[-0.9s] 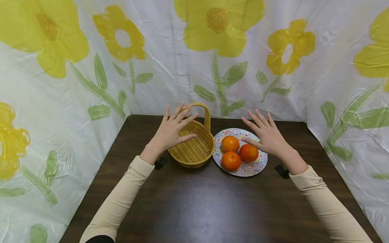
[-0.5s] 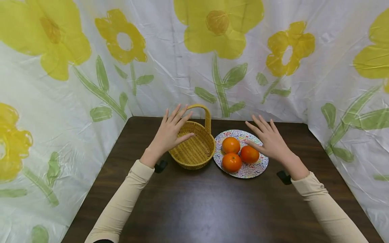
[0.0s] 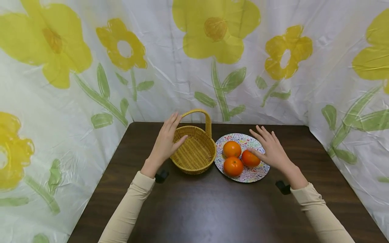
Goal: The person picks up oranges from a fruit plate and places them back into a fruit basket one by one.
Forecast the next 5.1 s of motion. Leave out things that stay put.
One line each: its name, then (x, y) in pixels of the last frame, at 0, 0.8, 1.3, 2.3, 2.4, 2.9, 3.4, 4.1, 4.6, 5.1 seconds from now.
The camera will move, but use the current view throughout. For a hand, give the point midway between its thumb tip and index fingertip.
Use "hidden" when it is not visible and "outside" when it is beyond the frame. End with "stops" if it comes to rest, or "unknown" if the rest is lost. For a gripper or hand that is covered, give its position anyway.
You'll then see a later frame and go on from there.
orange: (251, 158) (251, 158) (251, 158) (251, 158) (251, 158) (251, 159) (252, 152) (246, 145) (240, 142) (234, 141)
left hand: (182, 126) (171, 132) (169, 141) (170, 152) stops
right hand: (247, 141) (251, 147) (250, 150) (246, 155) (246, 155) (246, 156) (247, 150) (242, 142) (236, 139) (229, 137)

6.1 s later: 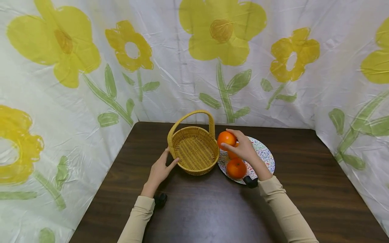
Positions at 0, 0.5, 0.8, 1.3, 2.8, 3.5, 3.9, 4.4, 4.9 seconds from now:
orange: (227, 141) (220, 141) (216, 141) (213, 141) (206, 146) (203, 146) (202, 146) (201, 146) (203, 149)
right hand: (221, 137) (214, 138) (210, 138) (206, 137) (199, 143) stops

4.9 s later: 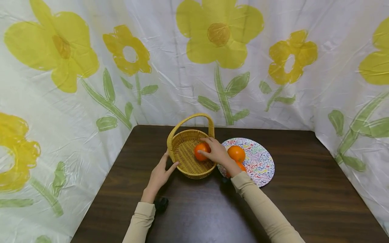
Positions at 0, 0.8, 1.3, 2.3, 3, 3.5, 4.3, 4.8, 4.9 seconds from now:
right hand: (197, 146) (203, 146) (213, 146) (233, 154) (237, 164) (236, 167) (233, 170) stops

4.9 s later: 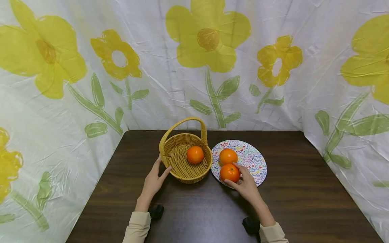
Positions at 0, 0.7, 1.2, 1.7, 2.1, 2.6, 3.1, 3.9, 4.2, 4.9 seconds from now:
orange: (230, 173) (229, 171) (228, 169) (223, 165) (220, 162) (216, 160) (212, 159) (204, 160) (203, 159) (200, 158)
right hand: (227, 172) (226, 170) (224, 168) (220, 164) (216, 162) (212, 158) (209, 157) (200, 158) (198, 158) (194, 156)

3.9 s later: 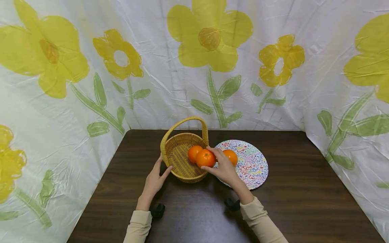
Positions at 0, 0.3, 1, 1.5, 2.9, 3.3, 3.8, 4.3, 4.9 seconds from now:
orange: (205, 159) (204, 159) (201, 158) (195, 160) (188, 162) (186, 161) (184, 161) (180, 161) (178, 160)
right hand: (201, 158) (199, 157) (195, 156) (190, 159) (183, 161) (181, 160) (179, 159) (175, 160) (173, 158)

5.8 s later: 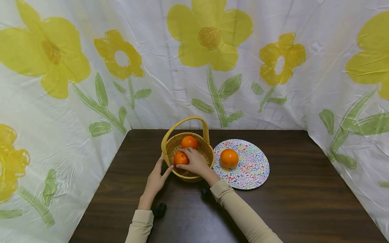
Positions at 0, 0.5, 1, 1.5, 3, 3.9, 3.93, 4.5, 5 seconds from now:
right hand: (175, 158) (178, 158) (180, 158) (184, 159) (190, 162) (201, 163) (201, 163) (210, 164) (219, 162)

